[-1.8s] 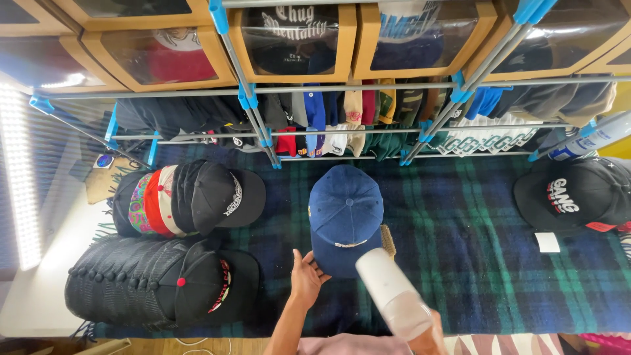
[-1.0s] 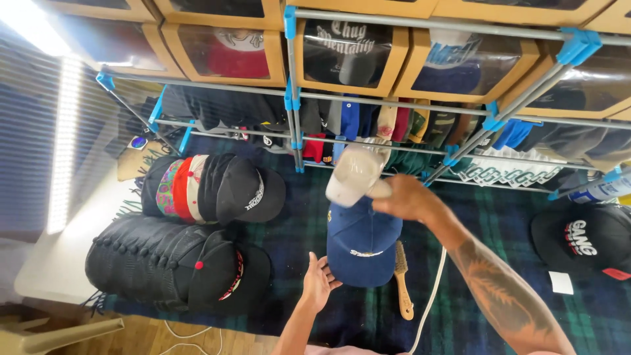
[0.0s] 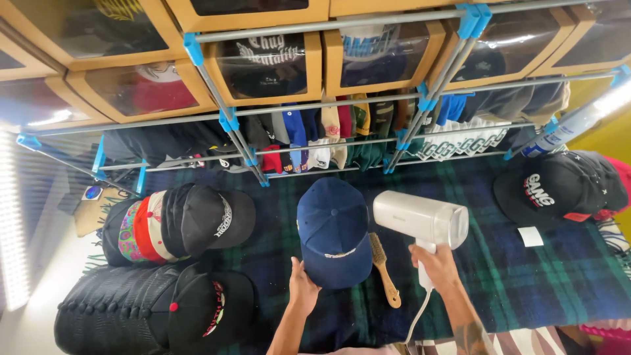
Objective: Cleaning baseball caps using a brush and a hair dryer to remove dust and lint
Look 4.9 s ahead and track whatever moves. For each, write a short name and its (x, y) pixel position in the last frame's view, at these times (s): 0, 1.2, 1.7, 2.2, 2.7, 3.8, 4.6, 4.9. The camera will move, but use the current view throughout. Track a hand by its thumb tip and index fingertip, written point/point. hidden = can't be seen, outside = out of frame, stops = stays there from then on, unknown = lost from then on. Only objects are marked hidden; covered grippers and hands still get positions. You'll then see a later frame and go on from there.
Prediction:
white hair dryer: (422, 225) (447, 242) (447, 250) stops
wooden brush: (384, 269) (384, 269) (382, 264) (361, 290) (388, 270) (325, 276) (374, 288) (405, 252)
left hand: (292, 257)/(310, 253) (312, 261)/(309, 259) (309, 261)/(317, 255) (303, 264)/(317, 260) (302, 264)/(315, 258) (291, 264)/(315, 253) (300, 263)/(319, 255) (318, 266)/(319, 255)
right hand: (411, 250)/(412, 259) (445, 261)/(461, 256) (383, 288)/(394, 269) (380, 309)/(383, 293) (391, 295)/(395, 284) (347, 286)/(344, 275) (392, 308)/(393, 297) (408, 273)/(411, 267)

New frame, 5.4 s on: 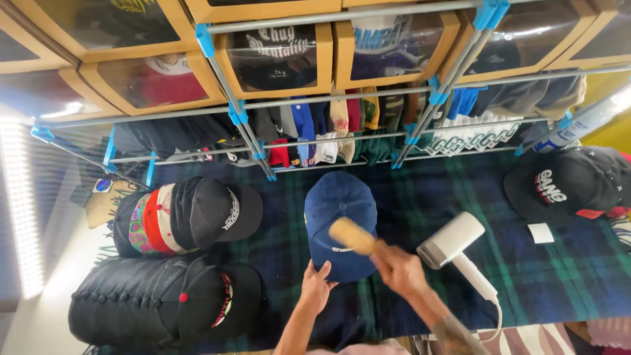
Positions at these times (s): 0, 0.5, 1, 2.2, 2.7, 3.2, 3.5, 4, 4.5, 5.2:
wooden brush: (363, 242) (380, 274) (387, 295) (382, 247) (337, 262) (332, 261) (375, 214) (360, 218) (287, 184) (341, 169)
right hand: (381, 252)/(381, 237) (385, 282)/(376, 295) (395, 308)/(393, 301) (394, 252)/(402, 245) (345, 272)/(353, 271) (345, 268)/(363, 274) (388, 223)/(401, 229) (379, 225)/(387, 228) (307, 186)/(305, 187) (356, 172)/(365, 186)

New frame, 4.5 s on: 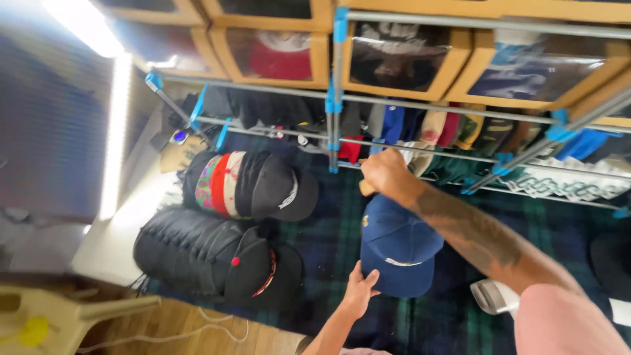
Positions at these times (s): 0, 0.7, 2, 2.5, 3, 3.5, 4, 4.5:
navy blue baseball cap: (398, 245) (400, 241) (400, 236) (400, 222) (392, 217) (400, 215) (397, 217) (398, 220)
white hair dryer: (496, 297) (496, 297) (496, 297) (496, 297) (496, 297) (496, 297) (514, 294) (502, 300)
wooden brush: (368, 184) (433, 186) (472, 235) (429, 299) (439, 303) (460, 311) stops
left hand: (376, 271)/(373, 260) (376, 269)/(372, 258) (380, 272)/(374, 257) (378, 176)/(390, 164) (405, 171)/(412, 170) (365, 211)/(370, 197) (355, 196)/(366, 189) (363, 210)/(360, 199)
right hand: (377, 190)/(376, 190) (438, 191)/(442, 207) (445, 231)/(438, 239) (399, 303)/(397, 308) (427, 318)/(435, 319) (453, 213)/(437, 196) (505, 319)/(531, 306) (489, 321)/(512, 319)

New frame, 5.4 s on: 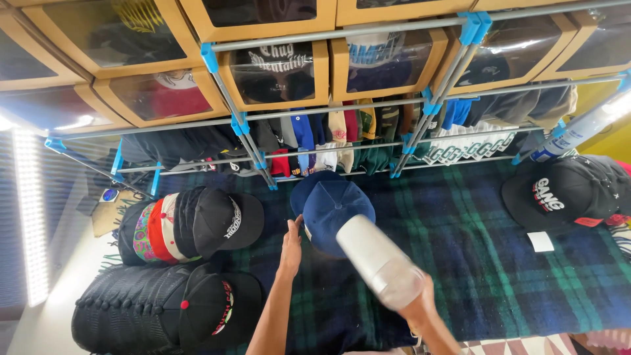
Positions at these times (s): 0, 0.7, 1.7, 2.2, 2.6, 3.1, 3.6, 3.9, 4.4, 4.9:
white hair dryer: (383, 264) (394, 284) (452, 259) stops
wooden brush: (399, 278) (399, 278) (399, 278) (356, 244) (353, 212) (388, 233) (381, 221) (384, 235) (347, 264) (345, 278)
left hand: (289, 220)/(303, 213) (290, 221)/(303, 213) (293, 221)/(303, 214) (310, 215)/(304, 203) (310, 214)/(304, 203) (308, 215)/(303, 204) (309, 214)/(304, 203) (307, 214)/(303, 204) (302, 211)/(306, 201) (303, 208)/(308, 203)
right hand: (390, 272)/(393, 257) (393, 304)/(402, 293) (446, 287)/(454, 271) (354, 261)/(364, 228) (367, 215)/(365, 194) (392, 233)/(384, 226) (382, 213)/(378, 210) (385, 233)/(380, 230) (342, 268)/(335, 260) (338, 273)/(331, 263)

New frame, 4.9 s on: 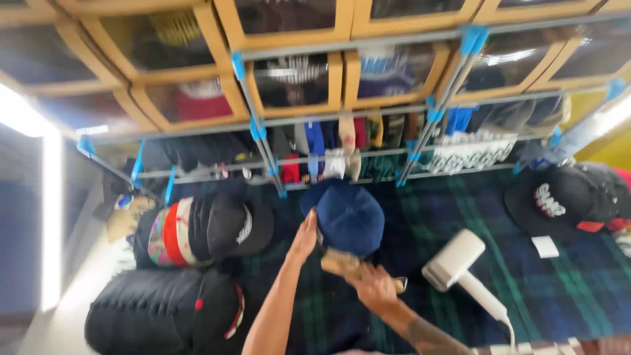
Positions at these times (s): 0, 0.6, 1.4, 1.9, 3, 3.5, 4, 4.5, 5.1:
wooden brush: (353, 269) (372, 192) (386, 245) (376, 188) (387, 213) (348, 188) (335, 227) (341, 260) (383, 228)
left hand: (312, 202)/(317, 199) (309, 201)/(318, 200) (310, 207)/(314, 201) (309, 209)/(312, 202) (309, 211)/(312, 203) (309, 210)/(300, 206) (311, 208)/(312, 211) stops
right hand: (345, 266)/(339, 256) (359, 205)/(376, 208) (393, 228)/(386, 225) (379, 187)/(375, 176) (388, 202)/(383, 214) (351, 197)/(351, 195) (333, 234)/(326, 222) (353, 273)/(329, 257) (382, 233)/(388, 214)

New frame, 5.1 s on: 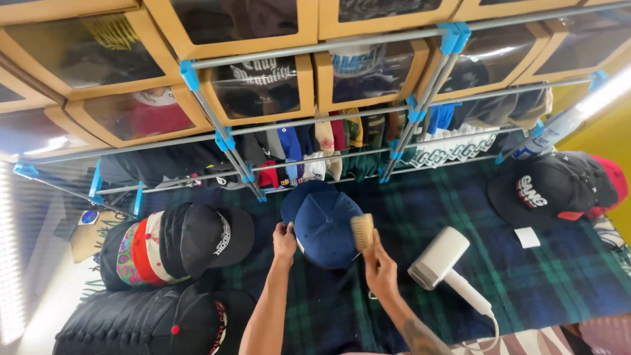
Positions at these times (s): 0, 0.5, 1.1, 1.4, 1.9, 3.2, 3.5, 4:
navy blue baseball cap: (324, 225) (324, 228) (327, 233) (327, 231) (323, 220) (257, 250) (244, 232) (232, 233)
wooden brush: (366, 246) (370, 220) (360, 202) (371, 237) hidden (376, 263) (376, 263) hidden
left hand: (291, 223)/(293, 228) (290, 226)/(292, 229) (289, 226)/(291, 232) (288, 219)/(288, 228) (283, 216)/(288, 222) (229, 249)/(229, 251) (214, 228)/(212, 230) (208, 240)/(196, 243)
right hand: (366, 251)/(371, 231) (372, 227)/(370, 216) (362, 204)/(355, 189) (369, 245)/(368, 225) (371, 223)/(370, 212) (295, 240)/(305, 223) (267, 230)/(281, 215) (258, 234)/(266, 219)

